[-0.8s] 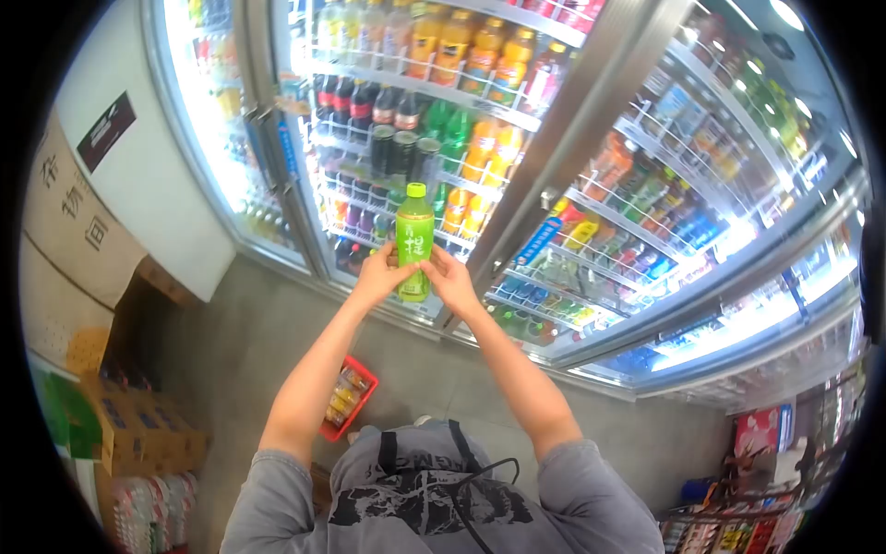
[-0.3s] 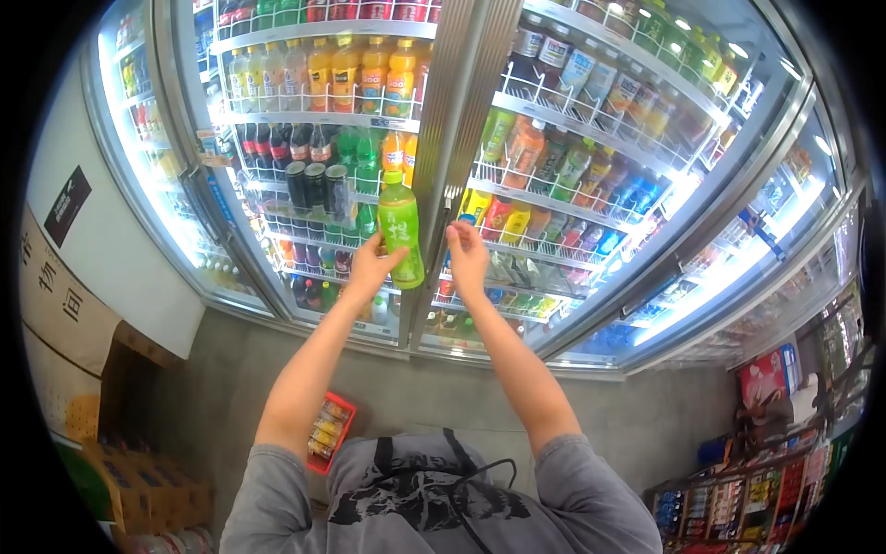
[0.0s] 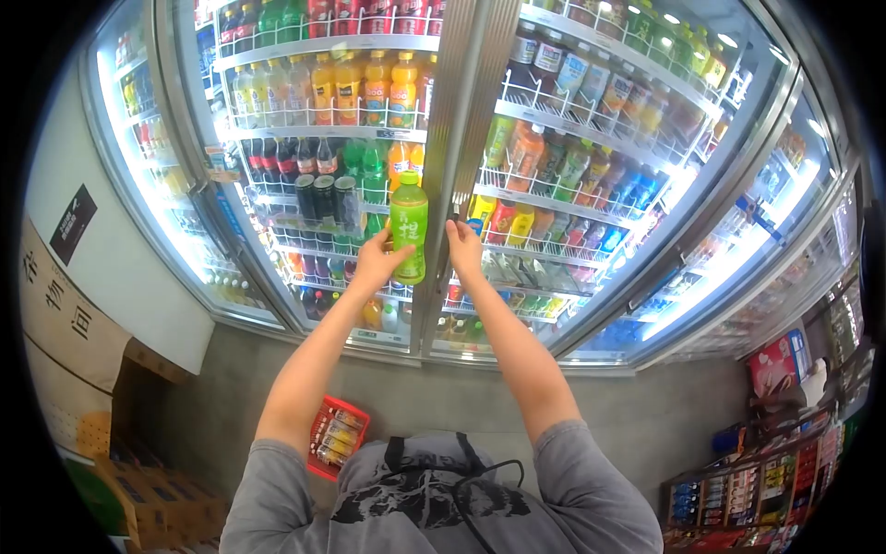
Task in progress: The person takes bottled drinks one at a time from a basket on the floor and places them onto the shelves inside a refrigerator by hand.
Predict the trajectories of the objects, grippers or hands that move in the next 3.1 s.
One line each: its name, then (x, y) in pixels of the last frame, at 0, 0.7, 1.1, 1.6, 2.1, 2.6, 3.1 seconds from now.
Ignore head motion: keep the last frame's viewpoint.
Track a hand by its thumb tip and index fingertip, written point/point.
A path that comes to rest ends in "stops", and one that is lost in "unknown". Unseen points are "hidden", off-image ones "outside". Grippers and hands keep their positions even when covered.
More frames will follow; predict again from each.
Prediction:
green tea bottle: (408, 229) (392, 235) (451, 253) (541, 301) (549, 259) (628, 290) (635, 263)
glass refrigerator door with metal frame: (576, 180) (583, 199) (599, 258) (652, 355) (700, 329) (722, 387) (738, 346)
left hand: (410, 248)/(401, 231) (393, 258)/(386, 239) (446, 275)/(445, 251) (527, 328)/(533, 296) (538, 287)/(538, 254) (618, 307)/(619, 282) (630, 280)/(626, 258)
right hand: (448, 221)/(455, 222) (457, 241)/(448, 255) (496, 337)/(481, 344) (520, 368)/(544, 351) (629, 311)/(661, 306) (683, 362)/(700, 350) (644, 279)/(656, 266)

